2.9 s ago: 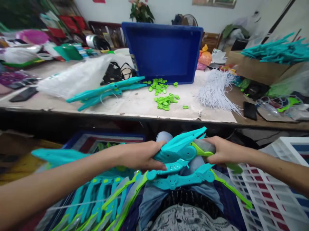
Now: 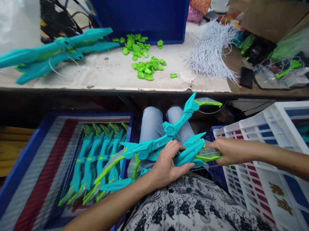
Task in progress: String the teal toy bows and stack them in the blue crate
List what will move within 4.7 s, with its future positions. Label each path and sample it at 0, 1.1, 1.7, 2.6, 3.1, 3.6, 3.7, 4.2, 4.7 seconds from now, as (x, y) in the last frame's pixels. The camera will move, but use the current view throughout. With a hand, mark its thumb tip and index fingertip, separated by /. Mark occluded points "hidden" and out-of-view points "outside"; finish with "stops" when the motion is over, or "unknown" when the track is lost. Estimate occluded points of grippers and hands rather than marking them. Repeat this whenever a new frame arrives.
teal toy bow with green limbs: (147, 176) (154, 165) (152, 173) (153, 172) (154, 175) (153, 177) (153, 177) (153, 172) (148, 169)
left hand: (194, 164)/(188, 153) (194, 158)/(191, 146) (184, 160)/(188, 153) (201, 165)/(196, 156) (206, 183)/(204, 164) (206, 184)/(202, 171) (206, 184)/(203, 170) (202, 171)/(200, 159) (190, 167)/(188, 147)
right hand: (221, 160)/(213, 161) (218, 163)/(217, 159) (214, 159)/(213, 155) (223, 167)/(222, 166) (223, 175)/(225, 177) (225, 178)/(227, 177) (225, 178)/(226, 177) (220, 177)/(218, 176) (212, 169)/(219, 165)

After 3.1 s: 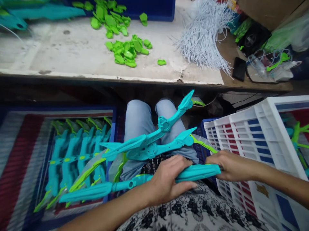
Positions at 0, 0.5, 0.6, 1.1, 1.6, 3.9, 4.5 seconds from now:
teal toy bow with green limbs: (140, 182) (140, 183) (140, 183) (139, 177) (133, 175) (141, 191) hidden
left hand: (197, 187)/(195, 166) (197, 187)/(193, 172) (197, 187)/(194, 171) (193, 173)/(192, 158) (180, 169)/(178, 146) outside/(4, 148) unknown
right hand: (214, 173)/(215, 176) (215, 175)/(217, 175) (215, 175)/(217, 175) (211, 174)/(209, 173) (204, 169)/(210, 163) (134, 151)/(126, 104) unknown

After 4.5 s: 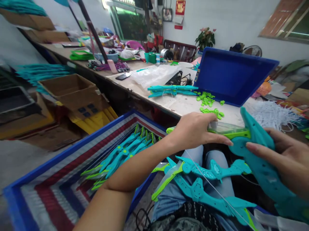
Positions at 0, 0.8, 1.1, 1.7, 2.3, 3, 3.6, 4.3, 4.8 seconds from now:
teal toy bow with green limbs: (287, 204) (269, 122) (266, 107) (224, 115) (209, 95) (254, 108) outside (293, 104) (285, 110)
left hand: (234, 141)/(213, 129) (237, 155)/(238, 168) (213, 128)/(212, 132) (231, 125)/(206, 104) (228, 104)/(232, 95) (282, 119)/(276, 115) (257, 137)/(247, 139) unknown

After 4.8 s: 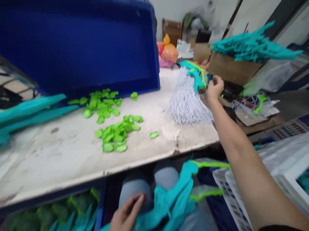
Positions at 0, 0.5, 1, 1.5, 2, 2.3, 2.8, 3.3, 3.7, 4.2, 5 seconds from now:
teal toy bow with green limbs: (163, 200) (166, 219) (161, 214) (158, 209) (150, 215) (150, 215) (155, 202) (154, 199) (155, 199) (153, 203) (154, 198)
teal toy bow with green limbs: (176, 215) outside outside outside outside outside outside stops
small green plastic cap: (154, 135) (154, 135) (154, 135) (154, 135) (154, 135) (156, 140) (161, 143) (157, 147) (153, 173) (151, 204) (154, 201)
left hand: (145, 202)/(146, 200) outside outside/(120, 217) outside outside outside (156, 199)/(153, 188) (152, 197)/(153, 194) (149, 187)/(152, 192) (151, 198)/(151, 197) (151, 197)/(149, 185)
right hand: (212, 82)/(211, 77) outside/(179, 225) outside (160, 219)/(154, 197) (154, 147)/(151, 141) (155, 141)/(154, 141) (158, 143)/(158, 140) (155, 150)/(156, 143) (153, 181)/(151, 174) (152, 212)/(149, 205) (134, 175)/(135, 171)

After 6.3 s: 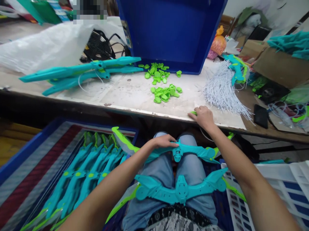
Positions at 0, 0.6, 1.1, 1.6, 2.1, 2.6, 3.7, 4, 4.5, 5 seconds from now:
teal toy bow with green limbs: (182, 190) (182, 190) (182, 190) (182, 190) (182, 190) (182, 190) (182, 186) (183, 191) (180, 186) (178, 181)
small green plastic cap: (194, 113) (195, 117) (194, 121) (178, 153) (178, 155) (177, 156) hidden hidden hidden hidden
left hand: (181, 146)/(176, 149) (180, 145)/(177, 148) (179, 146)/(177, 148) (178, 145)/(176, 148) (180, 152)/(175, 149) (179, 155)/(176, 147) (182, 200)/(179, 172) (183, 209)/(184, 174) unknown
right hand: (189, 113)/(193, 112) (197, 117)/(189, 117) (194, 122)/(192, 119) (178, 158)/(175, 154) (177, 155)/(179, 143) (179, 159)/(179, 144) (174, 97)/(171, 95) (171, 100)/(167, 97) (168, 100)/(164, 100) (169, 98)/(164, 95)

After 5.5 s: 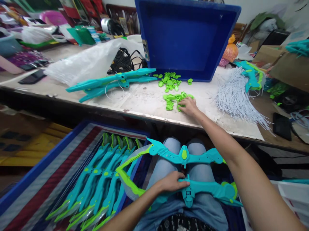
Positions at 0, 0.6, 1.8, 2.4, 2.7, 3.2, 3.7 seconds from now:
small green plastic cap: (180, 108) (194, 122) (187, 195) hidden hidden hidden hidden
small green plastic cap: hidden hidden hidden (178, 109) (193, 116) (203, 121) (189, 174)
left hand: (189, 184)/(185, 186) (191, 180)/(186, 185) (190, 192)/(188, 183) (184, 213)/(192, 185) (187, 193)/(186, 178) (186, 186)/(186, 178) (188, 181)/(187, 183)
right hand: (179, 107)/(177, 104) (193, 127)/(192, 123) (186, 198)/(188, 178) (178, 110)/(179, 108) (193, 115)/(193, 112) (202, 123)/(199, 119) (192, 177)/(188, 169)

